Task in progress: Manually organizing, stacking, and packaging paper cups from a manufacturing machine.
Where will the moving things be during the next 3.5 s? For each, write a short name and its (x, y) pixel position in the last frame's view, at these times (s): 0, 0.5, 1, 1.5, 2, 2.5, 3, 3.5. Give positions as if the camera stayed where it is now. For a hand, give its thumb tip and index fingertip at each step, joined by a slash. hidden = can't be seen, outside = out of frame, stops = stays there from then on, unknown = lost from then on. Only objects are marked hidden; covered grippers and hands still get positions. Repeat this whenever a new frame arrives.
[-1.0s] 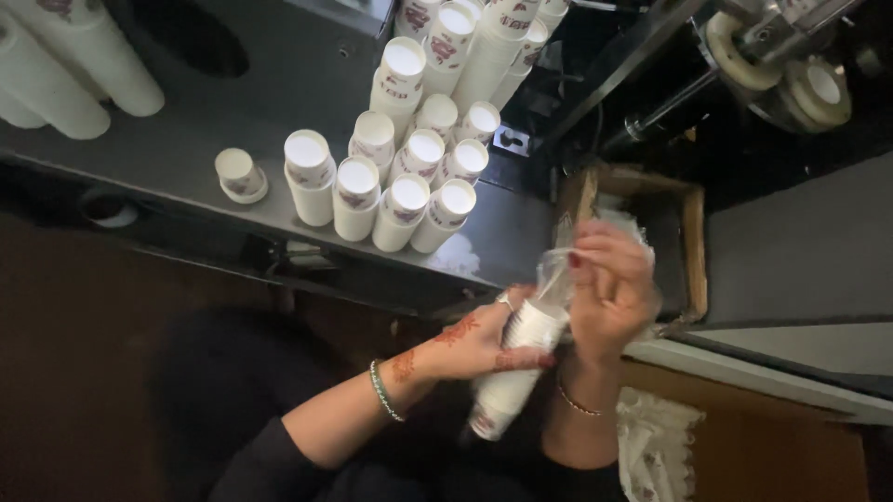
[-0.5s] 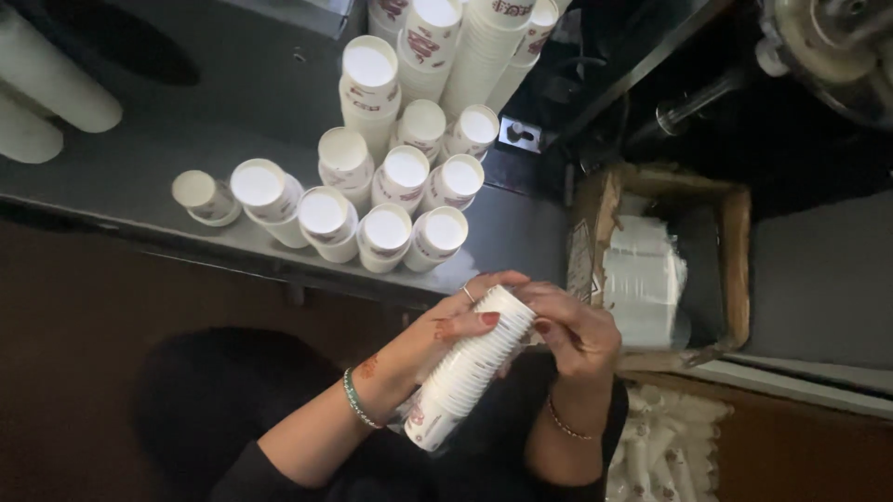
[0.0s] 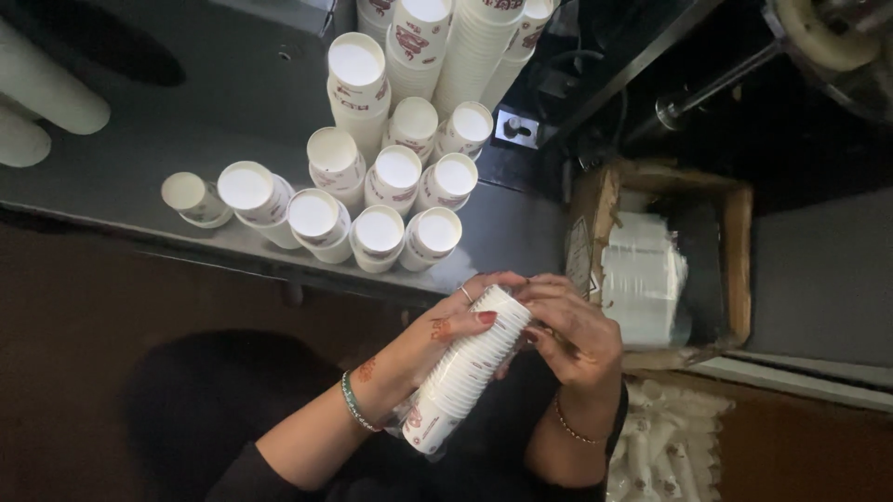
stack of paper cups in a clear plastic sleeve: (466, 368) (460, 393) (454, 416) (447, 397) (439, 388) (437, 380) (433, 368) (511, 368)
left hand: (487, 317)/(521, 282) (483, 336)/(523, 293) (472, 352)/(513, 302) (462, 336)/(500, 286) (454, 324)/(484, 274) (443, 318)/(475, 263) (435, 306)/(461, 252) (430, 364)/(444, 290)
right hand: (524, 331)/(524, 309) (517, 364)/(532, 322) (492, 404)/(520, 341) (479, 390)/(512, 322) (465, 389)/(498, 317) (454, 406)/(480, 320) (446, 408)/(465, 327) (512, 414)/(493, 348)

